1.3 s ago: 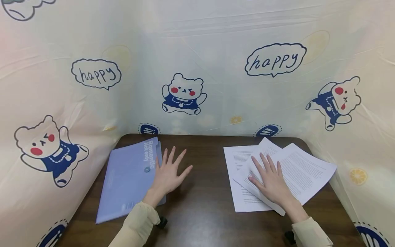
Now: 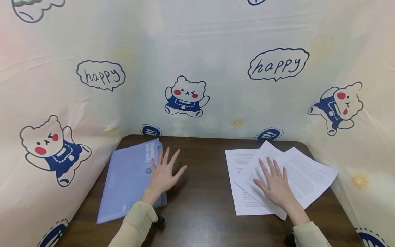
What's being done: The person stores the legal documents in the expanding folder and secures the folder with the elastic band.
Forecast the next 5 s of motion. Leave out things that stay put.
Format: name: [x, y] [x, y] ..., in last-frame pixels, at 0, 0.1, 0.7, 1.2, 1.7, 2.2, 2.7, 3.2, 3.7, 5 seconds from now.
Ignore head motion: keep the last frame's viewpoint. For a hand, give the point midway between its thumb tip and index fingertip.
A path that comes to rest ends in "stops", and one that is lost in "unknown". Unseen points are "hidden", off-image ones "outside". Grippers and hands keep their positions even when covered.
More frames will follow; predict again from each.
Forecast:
blue plastic expanding folder: [132, 180] [132, 180] [132, 180] [132, 180] [132, 179] [134, 181] [144, 183] [152, 184] [157, 186] hidden
left hand: [176, 159] [175, 159] [167, 159] [156, 158] [152, 162] [155, 165] [161, 168] [167, 169] [170, 170] unknown
right hand: [252, 171] [252, 172] [255, 174] [255, 181] [253, 184] [242, 188] [228, 189] [217, 198] [210, 205] [201, 217]

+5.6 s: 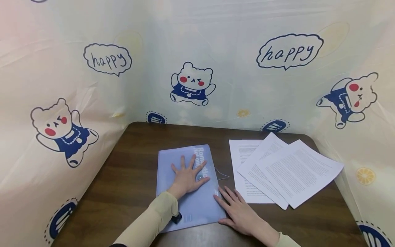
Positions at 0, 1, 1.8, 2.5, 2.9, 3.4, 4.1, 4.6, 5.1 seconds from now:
blue plastic expanding folder: [188, 185] hidden [194, 176] stops

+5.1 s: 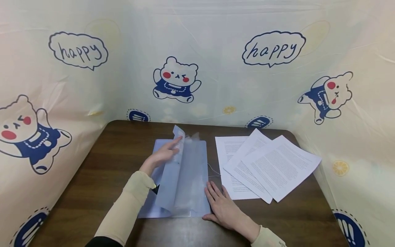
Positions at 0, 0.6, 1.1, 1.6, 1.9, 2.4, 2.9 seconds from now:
left hand: [174, 143] [161, 140] [158, 141] [156, 142] stops
right hand: [197, 203] [198, 203] [199, 202] [209, 189] [256, 163] [306, 165] [312, 171]

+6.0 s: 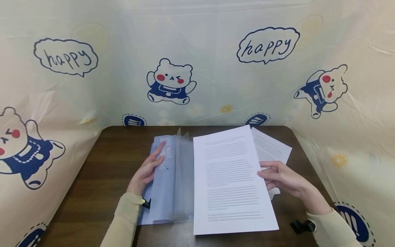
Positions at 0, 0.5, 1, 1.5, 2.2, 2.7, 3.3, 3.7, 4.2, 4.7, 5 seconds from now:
printed white paper sheet: [231, 181] [220, 175] [215, 168] [208, 171] [204, 169] [201, 171] [195, 172] [193, 172] [190, 171] stops
right hand: [246, 173] [235, 164] [230, 157] [222, 157] [219, 156] [215, 160] [209, 161] [208, 159] [204, 159] [200, 162] [196, 161]

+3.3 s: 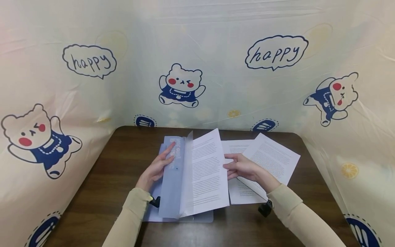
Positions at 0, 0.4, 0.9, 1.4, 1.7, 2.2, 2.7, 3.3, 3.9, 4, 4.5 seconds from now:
printed white paper sheet: [201, 172] [199, 173] [196, 172] [195, 173] [194, 174] [193, 175] [191, 177] stops
right hand: [215, 162] [214, 161] [210, 161] [206, 163] [203, 162] [200, 160] [194, 165] [194, 168] [204, 168] [206, 168] [223, 166]

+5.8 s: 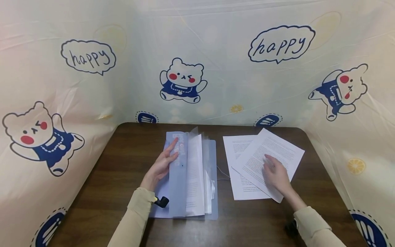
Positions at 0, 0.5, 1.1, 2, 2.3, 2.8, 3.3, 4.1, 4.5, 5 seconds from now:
printed white paper sheet: [269, 163] [269, 163] [270, 163] [272, 165] [278, 166] [278, 165] [278, 165] [281, 165] [280, 165] [279, 162]
right hand: [260, 160] [269, 157] [277, 160] [282, 161] [290, 160] [294, 163] [293, 166] [294, 166] [296, 166] [299, 160]

